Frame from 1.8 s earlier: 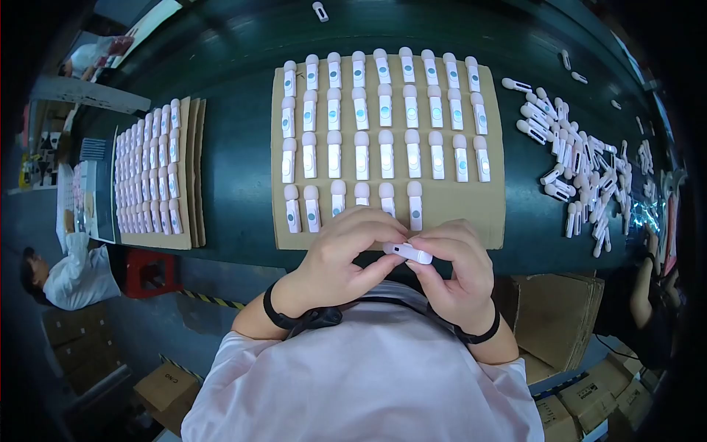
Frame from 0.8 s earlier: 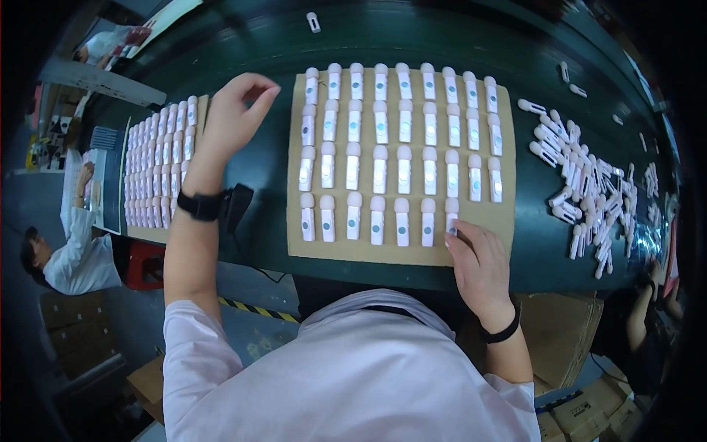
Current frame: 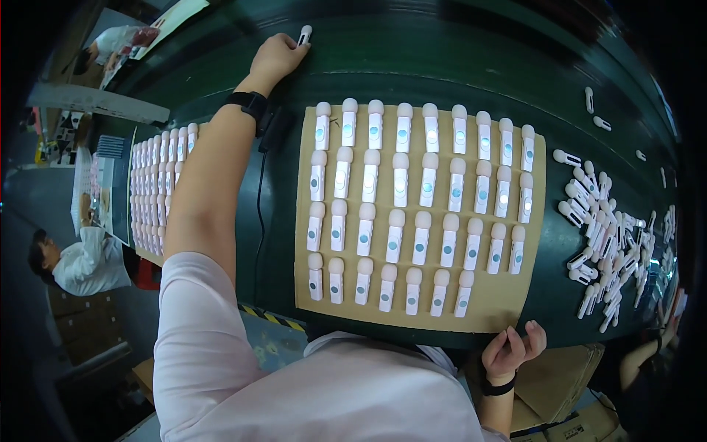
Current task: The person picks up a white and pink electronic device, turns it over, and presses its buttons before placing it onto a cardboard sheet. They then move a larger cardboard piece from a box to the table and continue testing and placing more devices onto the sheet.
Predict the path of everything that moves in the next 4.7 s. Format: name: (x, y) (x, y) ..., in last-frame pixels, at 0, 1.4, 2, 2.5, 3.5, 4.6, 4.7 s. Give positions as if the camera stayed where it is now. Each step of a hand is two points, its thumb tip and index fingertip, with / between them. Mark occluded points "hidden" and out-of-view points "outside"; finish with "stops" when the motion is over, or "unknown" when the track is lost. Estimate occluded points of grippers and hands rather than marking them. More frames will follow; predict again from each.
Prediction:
white and pink device: (304, 36) (426, 385) (419, 377) (418, 377) (483, 311) (486, 296) (486, 296)
white and pink device: (641, 155) (641, 155) (641, 155) (641, 155) (641, 155) (641, 155) (575, 103)
left hand: (307, 48)/(292, 52) (403, 362)/(412, 344) (402, 354)/(411, 341) (405, 350)/(411, 338) (389, 325)/(392, 317) (299, 83)/(291, 81) (301, 73)/(293, 72)
right hand: (509, 333)/(510, 330) (423, 357)/(430, 354) (416, 356)/(430, 348) (417, 359)/(430, 356) (476, 327)/(478, 320) (590, 132)/(587, 115) (587, 125)/(585, 108)

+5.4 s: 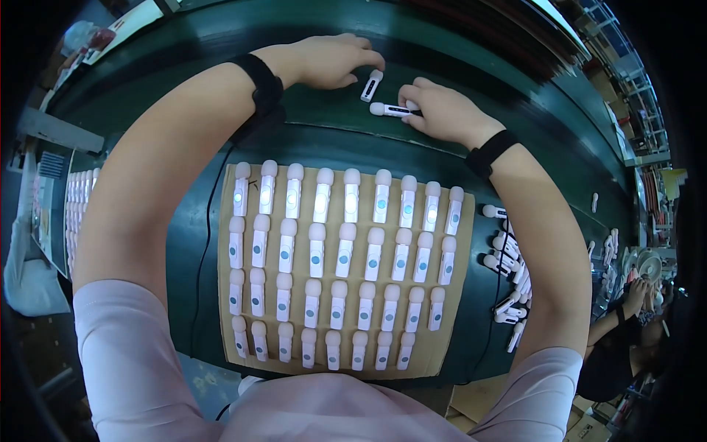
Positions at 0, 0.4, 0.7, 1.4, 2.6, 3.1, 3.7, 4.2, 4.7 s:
white and pink device: (372, 85) (343, 72) (287, 174) outside (332, 430) (343, 428) (435, 366) (433, 351) (430, 351)
white and pink device: (390, 110) (503, 216) (491, 286) (490, 292) stops
white and pink device: (413, 106) (531, 247) (520, 293) (497, 357) (499, 336) stops
left hand: (352, 75)/(366, 68) (333, 68)/(336, 60) (272, 108)/(284, 91) (320, 412)/(319, 407) (333, 419)/(335, 408) (335, 407)/(339, 401) (309, 385)/(310, 379) (303, 381)/(305, 376) (307, 377)/(313, 375)
right hand: (416, 113)/(413, 101) (512, 238)/(518, 225) (498, 298)/(504, 288) (491, 347)/(508, 337) (350, 417)/(359, 413) (352, 409)/(359, 408) (431, 366)/(437, 367) (424, 362)/(426, 359) (504, 388)/(513, 386)

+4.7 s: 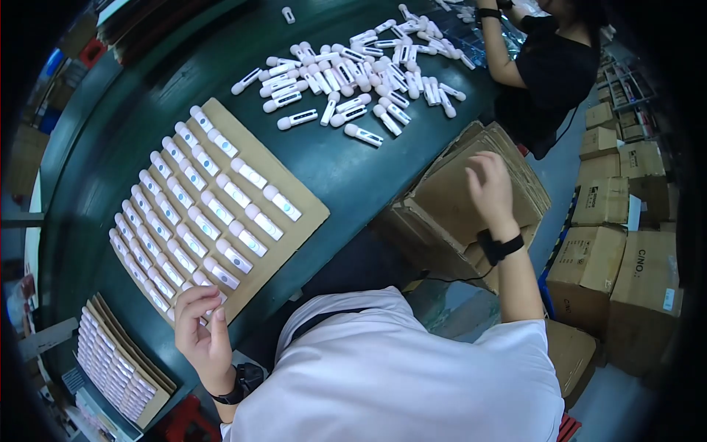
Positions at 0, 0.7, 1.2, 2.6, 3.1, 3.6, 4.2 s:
cardboard sheet with handwriting: (475, 193) (475, 185) (538, 173) (515, 188) (457, 101) (180, 221) (204, 232)
left hand: (216, 308)/(214, 302) (222, 324)/(217, 318) (246, 322)/(244, 316) (293, 277)/(293, 269) (309, 310)/(276, 253) (158, 313)/(144, 295) (176, 308)/(153, 296)
right hand: (470, 172)/(474, 161) (520, 172)/(528, 171) (604, 168)/(605, 159) (595, 196)/(599, 189) (570, 137)/(561, 125) (276, 112)/(266, 97) (282, 150)/(271, 122)

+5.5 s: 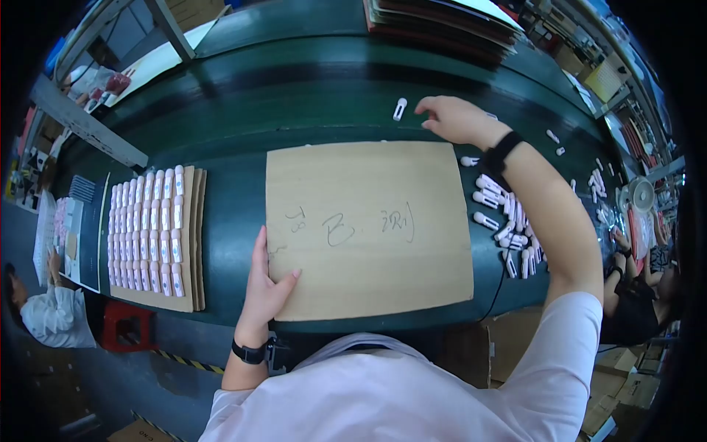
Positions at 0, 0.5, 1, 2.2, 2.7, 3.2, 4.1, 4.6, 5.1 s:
white and pink device: (400, 108) (390, 107) (465, 180) (382, 322) (380, 320) (379, 331) (391, 321) (408, 285) (403, 276)
left hand: (298, 273)/(267, 228) (302, 275)/(268, 229) (298, 269)/(266, 227) (369, 331)/(372, 312) (367, 327)/(369, 310) (371, 329)/(381, 318) (297, 305)/(297, 291) (264, 242)/(259, 224) (241, 249)/(245, 243)
right hand: (428, 124)/(421, 112) (393, 116)/(394, 111) (464, 191)/(458, 181) (385, 328)/(389, 312) (389, 325)/(391, 310) (384, 335)/(384, 313) (403, 313)/(391, 287) (419, 286)/(412, 261) (410, 284)/(408, 268)

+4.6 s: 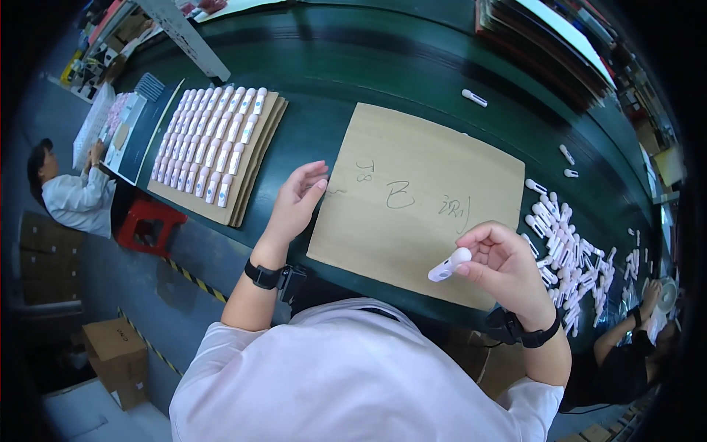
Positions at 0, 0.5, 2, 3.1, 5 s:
white and pink device: (450, 264) (449, 247) outside (420, 415) (373, 107)
white and pink device: (474, 97) (474, 97) (474, 97) (474, 97) (350, 63)
white and pink device: (571, 173) (571, 173) (571, 173) (571, 173) (471, 133)
left hand: (323, 183)/(323, 165) (297, 183)/(301, 180) (275, 157)/(278, 160) (321, 168)/(322, 166) (339, 82)/(340, 68)
right hand: (458, 271)/(459, 245) (447, 269)/(450, 254) outside (433, 412)/(445, 404) (478, 136)/(477, 133)

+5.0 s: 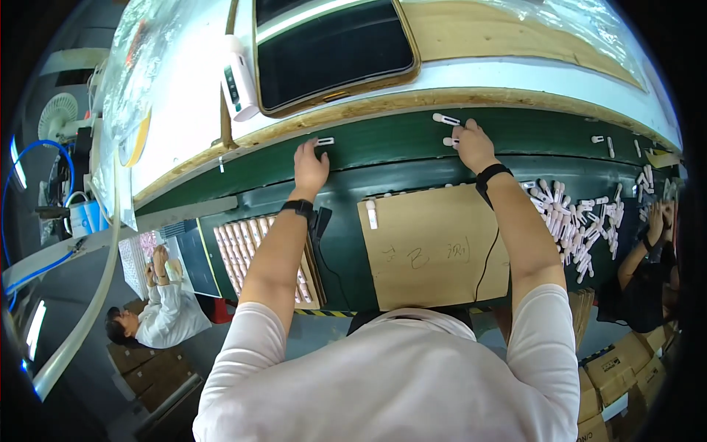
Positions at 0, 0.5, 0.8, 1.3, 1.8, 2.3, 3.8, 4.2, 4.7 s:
white and pink device: (321, 141) (329, 153) (393, 249) (404, 298) (409, 300) (406, 281) (387, 212) stops
white and pink device: (453, 141) (462, 203) (444, 238) (460, 276) (460, 278) (432, 229) (437, 223) (450, 224) (452, 264)
white and pink device: (446, 119) (446, 119) (446, 119) (446, 119) (446, 119) (446, 119) (346, 131) (361, 152) (393, 285)
left hand: (322, 154)/(313, 139) (327, 163)/(324, 154) (387, 262)/(390, 246) (402, 318)/(403, 305) (408, 314)/(413, 302) (397, 289)/(403, 285) (337, 133)/(335, 123) (351, 162)/(350, 155) (385, 302)/(383, 284)
right hand: (460, 143)/(458, 138) (452, 215)/(453, 203) (415, 266)/(420, 244) (416, 319)/(421, 306) (417, 318)/(423, 307) (405, 271)/(396, 256) (426, 222)/(427, 212) (432, 231)/(429, 221) (411, 301)/(411, 281)

